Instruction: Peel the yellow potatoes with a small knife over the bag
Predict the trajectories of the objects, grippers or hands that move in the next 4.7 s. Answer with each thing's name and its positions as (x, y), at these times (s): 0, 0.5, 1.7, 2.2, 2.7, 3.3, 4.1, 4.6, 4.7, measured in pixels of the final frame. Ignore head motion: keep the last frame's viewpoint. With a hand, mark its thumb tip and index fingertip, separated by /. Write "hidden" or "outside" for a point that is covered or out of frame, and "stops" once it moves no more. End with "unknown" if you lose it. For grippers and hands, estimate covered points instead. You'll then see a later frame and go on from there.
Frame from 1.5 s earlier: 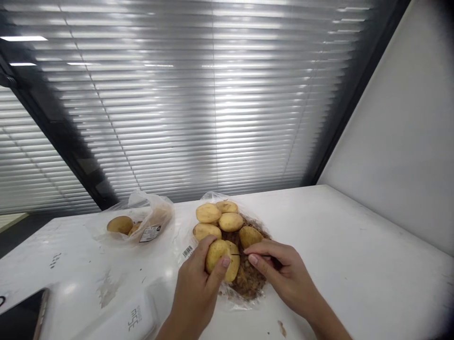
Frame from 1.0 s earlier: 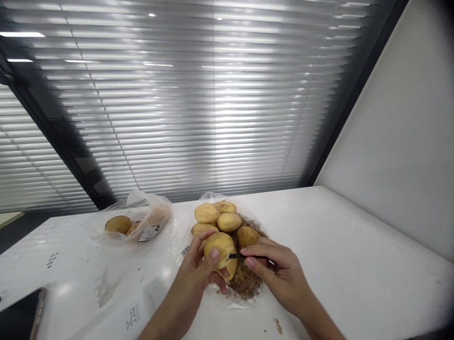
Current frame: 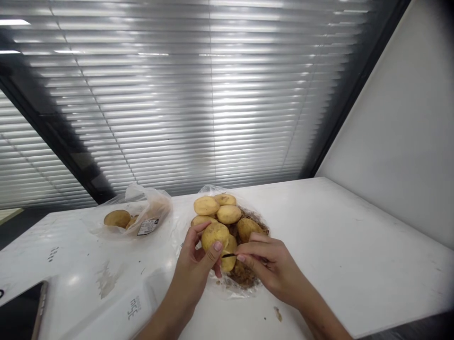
partly peeled yellow potato: (215, 237) (216, 237) (212, 236) (213, 236) (215, 239) (220, 246) (223, 260) stops
small black knife: (231, 255) (242, 240) (230, 249) (233, 247) (241, 251) (243, 249) (243, 260) (242, 263) (242, 263)
left hand: (223, 236)/(213, 225) (223, 235)/(212, 226) (219, 233)/(208, 228) (216, 231)/(209, 228) (211, 230)/(212, 235) (211, 232)/(220, 227) (218, 233)/(230, 246) (218, 234)/(228, 249) (217, 234)/(228, 251)
right hand: (240, 255)/(233, 262) (250, 240)/(243, 245) (244, 250)/(233, 254) (245, 247)/(240, 255) (249, 248)/(249, 261) (249, 245)/(248, 261) (246, 256)/(250, 272) stops

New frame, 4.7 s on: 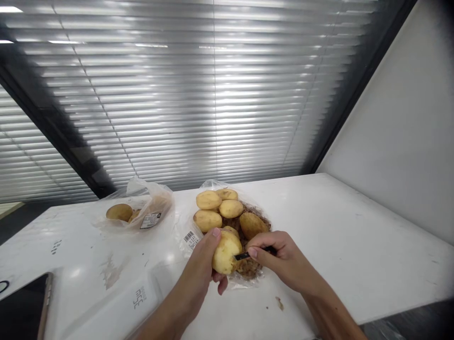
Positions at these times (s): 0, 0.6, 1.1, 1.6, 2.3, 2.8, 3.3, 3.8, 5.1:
partly peeled yellow potato: (227, 253) (226, 253) (226, 253) (223, 250) (223, 246) (216, 239) (219, 243) (226, 245) (223, 279)
small black knife: (245, 255) (244, 254) (240, 255) (244, 251) (244, 257) (253, 251) (256, 247) (245, 253) (243, 273)
left hand: (221, 227)/(230, 243) (222, 227)/(225, 250) (222, 228)/(225, 252) (219, 226)/(223, 248) (220, 223)/(222, 245) (208, 219)/(215, 240) (211, 220)/(214, 243) (217, 224)/(227, 243) (213, 246)/(229, 278)
right hand: (246, 248)/(249, 263) (245, 247)/(249, 264) (242, 250)/(247, 266) (243, 245)/(248, 262) (244, 250)/(249, 265) (256, 252)/(251, 256) (259, 245)/(265, 257) (249, 249)/(247, 258) (241, 265)/(247, 277)

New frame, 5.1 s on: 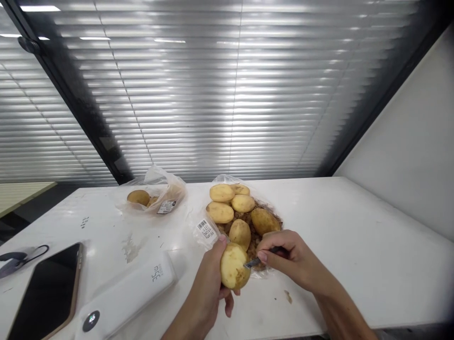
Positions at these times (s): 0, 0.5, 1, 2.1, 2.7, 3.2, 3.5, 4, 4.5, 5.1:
partly peeled yellow potato: (235, 265) (235, 264) (236, 262) (253, 224) (249, 228) (257, 229) (256, 232) (268, 266) (259, 270) (255, 269)
small black knife: (255, 262) (253, 259) (254, 255) (274, 221) (282, 221) (287, 230) (288, 232) (298, 269) (282, 269) (281, 275)
left hand: (226, 234)/(241, 265) (225, 235)/(242, 266) (226, 233)/(244, 261) (261, 223)/(251, 207) (247, 221)/(247, 213) (274, 250)/(253, 216) (272, 244)/(253, 221) (291, 276)/(269, 257) (279, 278)/(258, 257) (272, 280)/(246, 256)
right hand: (254, 254)/(259, 266) (253, 251)/(256, 264) (254, 251)/(259, 261) (279, 226)/(274, 223) (275, 227)/(264, 221) (262, 248)/(255, 214) (277, 249)/(267, 221) (308, 282)/(298, 273) (299, 285)/(283, 270) (293, 291)/(281, 276)

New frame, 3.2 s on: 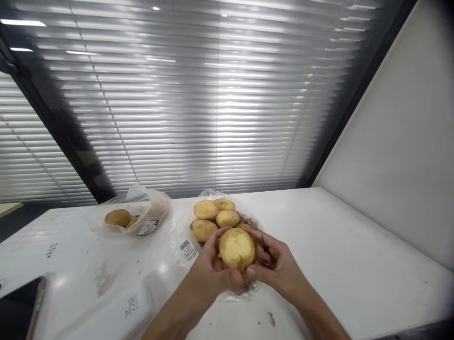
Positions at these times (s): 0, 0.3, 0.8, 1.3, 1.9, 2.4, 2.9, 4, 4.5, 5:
partly peeled yellow potato: (237, 248) (236, 252) (247, 288) (241, 293) (237, 292) (238, 293) (237, 292) (240, 297) stops
small black knife: (265, 247) (266, 250) (279, 288) (262, 290) (262, 296) (258, 296) (253, 289) (257, 295) (254, 289) (255, 291)
left hand: (249, 273)/(234, 234) (250, 265)/(234, 239) (267, 298)/(250, 278) (259, 300)/(241, 277) (254, 303)/(229, 278) (254, 301)/(229, 278) (255, 297)/(229, 279) (257, 305)/(231, 282) (255, 309)/(233, 283) (256, 311)/(233, 283)
right hand: (242, 269)/(237, 232) (256, 269)/(248, 238) (287, 302)/(279, 292) (278, 306)/(263, 291) (273, 313)/(262, 297) (279, 319)/(265, 311) (273, 316)/(257, 308) (280, 318)/(259, 308) stops

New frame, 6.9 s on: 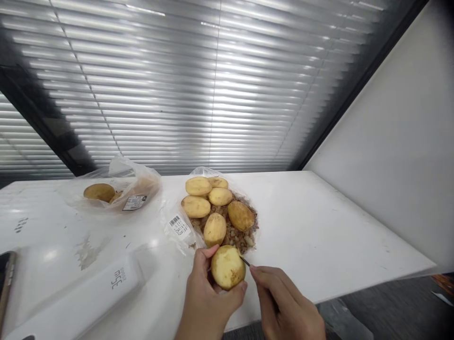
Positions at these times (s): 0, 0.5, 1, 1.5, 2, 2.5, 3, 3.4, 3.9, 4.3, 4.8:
small black knife: (246, 263) (245, 260) (242, 256) (243, 258) (244, 259) (248, 261) (246, 261) (248, 262) (247, 261) (242, 254) (251, 241)
left hand: (243, 279)/(221, 254) (243, 280)/(222, 252) (242, 280)/(221, 252) (241, 278)/(219, 253) (242, 283)/(220, 254) (242, 281)/(220, 253) (240, 288)/(222, 254) (241, 290)/(223, 253) (240, 294)/(224, 253) (241, 287)/(224, 251) (239, 282)/(220, 249)
right hand: (268, 280)/(249, 277) (267, 278)/(248, 274) (264, 276)/(246, 272) (263, 276)/(245, 271) (265, 276)/(246, 274) (265, 276)/(249, 275) (265, 278)/(248, 275) (265, 280)/(248, 275) (265, 281)/(247, 274) (257, 270)/(242, 268) (253, 245)/(249, 241)

